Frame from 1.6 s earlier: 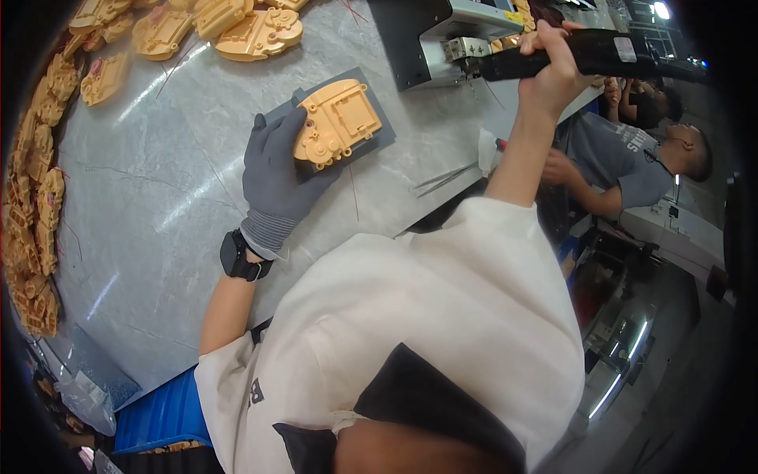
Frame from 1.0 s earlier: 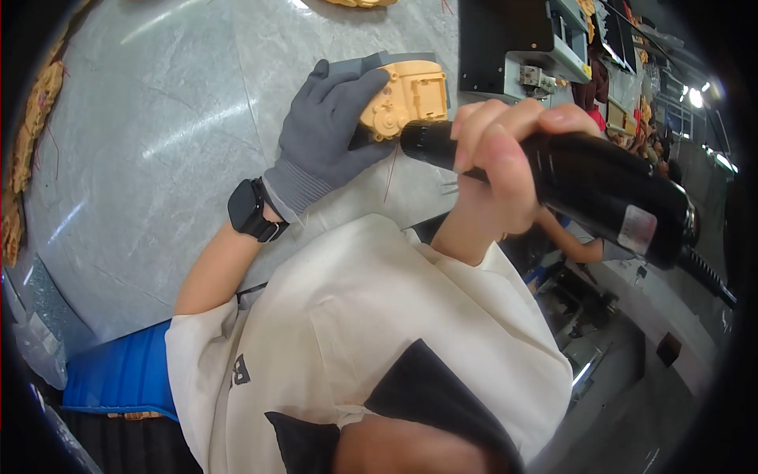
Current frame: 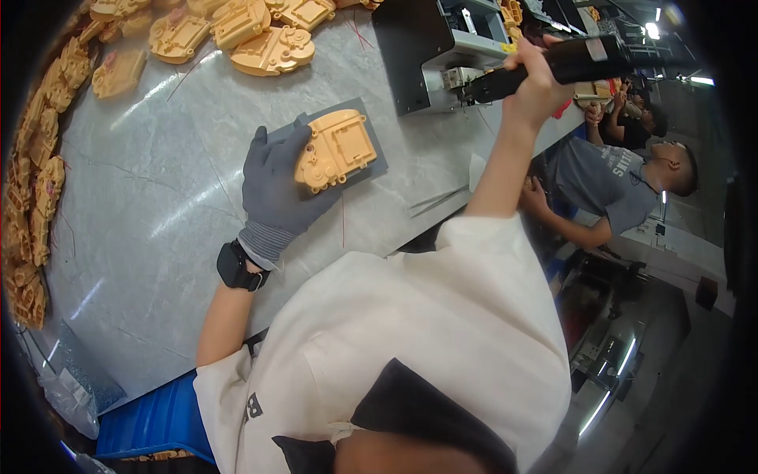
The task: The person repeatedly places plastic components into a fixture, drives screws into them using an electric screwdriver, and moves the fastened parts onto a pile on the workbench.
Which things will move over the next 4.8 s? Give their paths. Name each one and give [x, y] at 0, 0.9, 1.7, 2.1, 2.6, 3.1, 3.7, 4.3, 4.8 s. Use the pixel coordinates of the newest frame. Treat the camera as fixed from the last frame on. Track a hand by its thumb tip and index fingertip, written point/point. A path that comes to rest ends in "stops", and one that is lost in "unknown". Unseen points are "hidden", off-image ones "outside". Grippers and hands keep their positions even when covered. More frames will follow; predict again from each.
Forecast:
black electric screwdriver: [547, 68] [379, 43] [391, 50] [572, 177] hidden hidden [519, 232] [485, 147] [480, 145]
orange plastic housing: [118, 73] [118, 73] [118, 73] [118, 73] [118, 73] [118, 73] [165, 145] [352, 163] [344, 142]
left hand: [334, 183]/[309, 127] [337, 186]/[303, 128] [339, 187]/[305, 122] [341, 164]/[293, 112] unknown
right hand: [534, 42]/[553, 40] [315, 80]/[386, 14] [322, 67]/[348, 22] [618, 209]/[676, 127] unknown

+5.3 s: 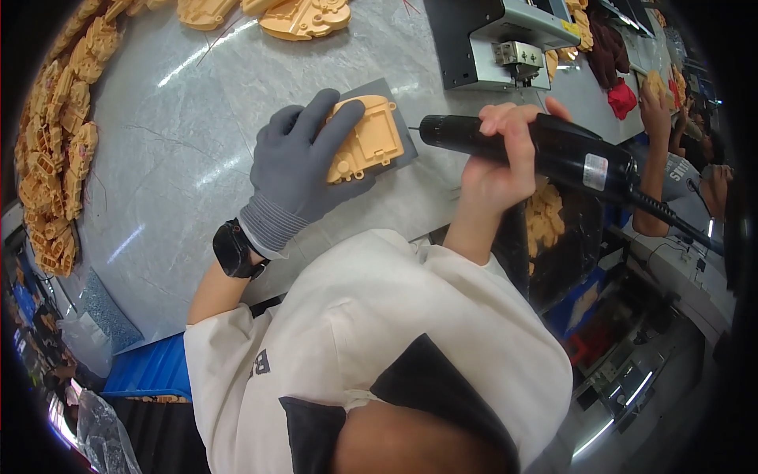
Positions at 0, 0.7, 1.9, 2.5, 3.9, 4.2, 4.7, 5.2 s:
black electric screwdriver: [531, 146] [641, 129] [522, 116] [503, 111] [635, 116] [614, 83] [635, 92] [615, 150]
orange plastic housing: [361, 140] [374, 126] [379, 113] [380, 115] [376, 113] stops
gray square fixture: [361, 135] [375, 123] [374, 112] [366, 114] stops
left hand: [360, 175]/[358, 108] [389, 147]/[380, 84] [367, 155]/[353, 96] [367, 155]/[352, 97] [364, 155]/[348, 92] stops
right hand: [514, 122]/[550, 95] [643, 91]/[657, 81] [492, 105]/[512, 31] [467, 99]/[520, 35] [623, 83]/[652, 66] [592, 50]/[613, 45] [615, 51]/[633, 51] [612, 130]/[645, 96]

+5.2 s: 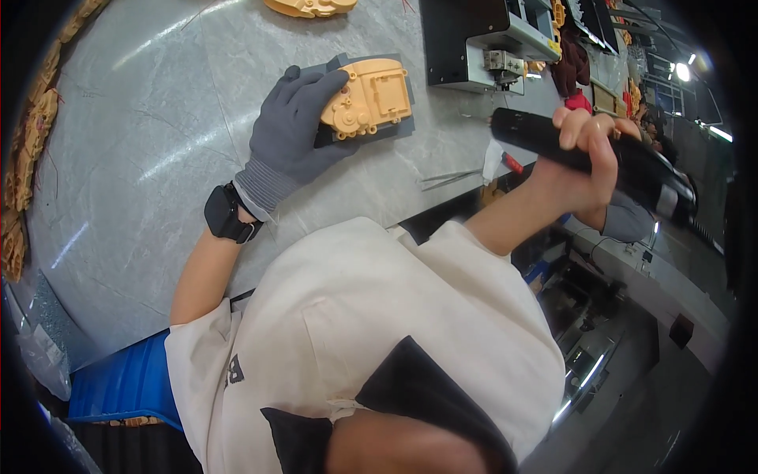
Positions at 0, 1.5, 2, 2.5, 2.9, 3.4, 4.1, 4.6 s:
black electric screwdriver: [595, 154] [496, 144] [593, 119] [544, 57] [493, 22] [467, 7] [607, 196] [616, 292]
left hand: [351, 138]/[347, 74] [369, 138]/[356, 79] [357, 135]/[344, 75] [360, 133]/[335, 65] [361, 137]/[337, 69] [359, 143]/[340, 71] [369, 116]/[343, 60] [22, 231]/[38, 139]
right hand: [595, 138]/[623, 116] [491, 137]/[527, 90] [581, 95]/[598, 87] [501, 26]/outside [450, 6]/outside outside [651, 291]/[681, 215] [603, 402]/[690, 339]

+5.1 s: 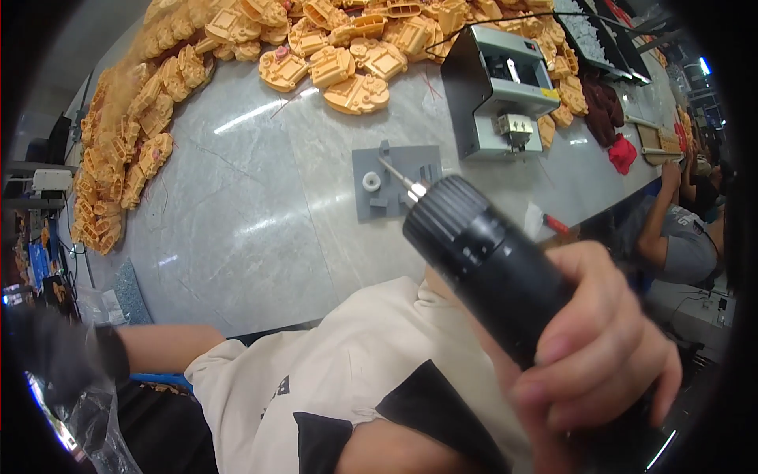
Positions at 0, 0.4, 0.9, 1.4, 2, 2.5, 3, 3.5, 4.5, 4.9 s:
black electric screwdriver: [527, 308] [468, 326] [435, 199] [438, 202] [437, 197] [518, 110] [442, 128] [320, 289] [295, 287] [319, 260]
orange plastic housing: [356, 95] [249, 172] [324, 239] [335, 236] [328, 226] [300, 248] [312, 239] [318, 229] stops
gray square fixture: [398, 182] [398, 182] [398, 182] [398, 182] [310, 240] [302, 246] [316, 233] [323, 223] [335, 214] [339, 211]
left hand: [301, 133]/[286, 76] [272, 180]/[248, 158] [302, 265]/[300, 252] [347, 261]/[302, 220] [346, 258]/[307, 207] [347, 280]/[286, 232] [337, 251]/[290, 226] [341, 247]/[289, 223] [344, 255]/[292, 224] [339, 249]/[288, 228]

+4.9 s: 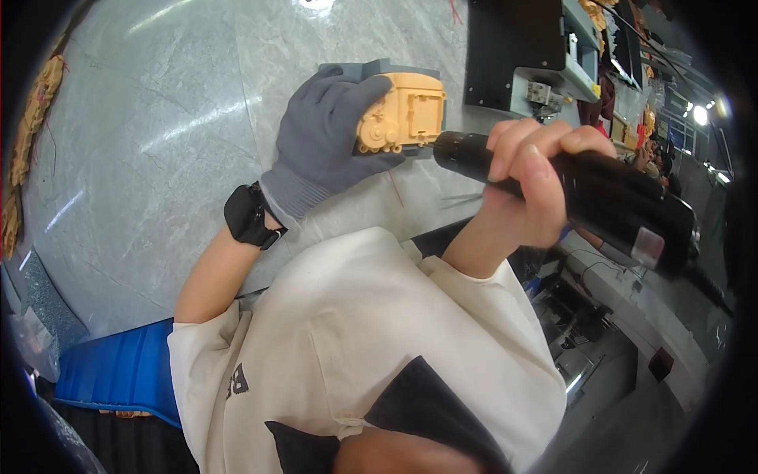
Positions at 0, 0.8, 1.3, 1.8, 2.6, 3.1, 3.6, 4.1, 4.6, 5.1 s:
black electric screwdriver: [568, 187] [616, 228] [558, 240] [525, 235] [624, 151] [589, 187] [576, 109] [555, 78] [567, 96] [578, 223]
orange plastic housing: [400, 114] [404, 120] [404, 118] [404, 119] [402, 122] [401, 115] [402, 118] [400, 120] [398, 118] [431, 131]
left hand: [391, 153]/[388, 85] [385, 147]/[383, 72] [386, 155]/[394, 86] [380, 163]/[390, 89] [386, 157]/[394, 87] [393, 153]/[381, 73] [392, 158]/[379, 78] [391, 158]/[378, 80] [394, 154]/[383, 74] [391, 157]/[423, 94]
right hand: [548, 164]/[588, 128] [616, 197]/[649, 184] [512, 210]/[594, 176] [449, 196]/[536, 179] [628, 128]/[645, 129] [585, 178]/[640, 138] [528, 70]/[582, 23] [475, 47]/[515, 6] [544, 72]/[574, 48] [585, 214]/[609, 189]

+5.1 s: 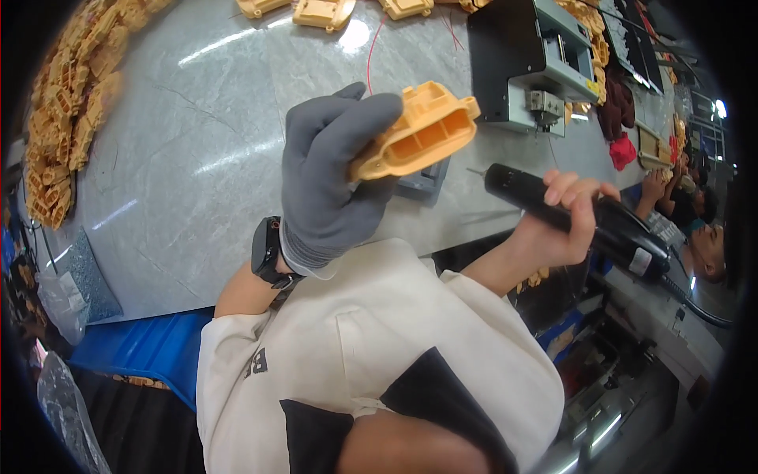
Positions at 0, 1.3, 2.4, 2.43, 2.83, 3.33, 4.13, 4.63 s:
black electric screwdriver: [580, 216] [512, 194] [531, 185] [530, 182] [584, 213] [648, 149] [572, 179] [542, 135]
orange plastic housing: [322, 12] [345, 30] [381, 123] [381, 122] [380, 123] [389, 130] [400, 131] [396, 133]
gray square fixture: [409, 172] [409, 172] [380, 126] [381, 126] [382, 126] [396, 130] [396, 128] [389, 126]
left hand: [389, 160]/[390, 100] [347, 48]/[351, 6] [369, 163]/[370, 98] [369, 161]/[372, 95] [373, 200]/[378, 99] [389, 166]/[404, 95] [377, 178]/[389, 115] [379, 177]/[390, 116]
right hand: [585, 204]/[609, 176] [488, 178]/[515, 158] [509, 167]/[531, 147] [509, 166]/[531, 145] [584, 200]/[604, 180] [632, 115]/[648, 106] [524, 158]/[581, 116] [486, 115]/[519, 75]

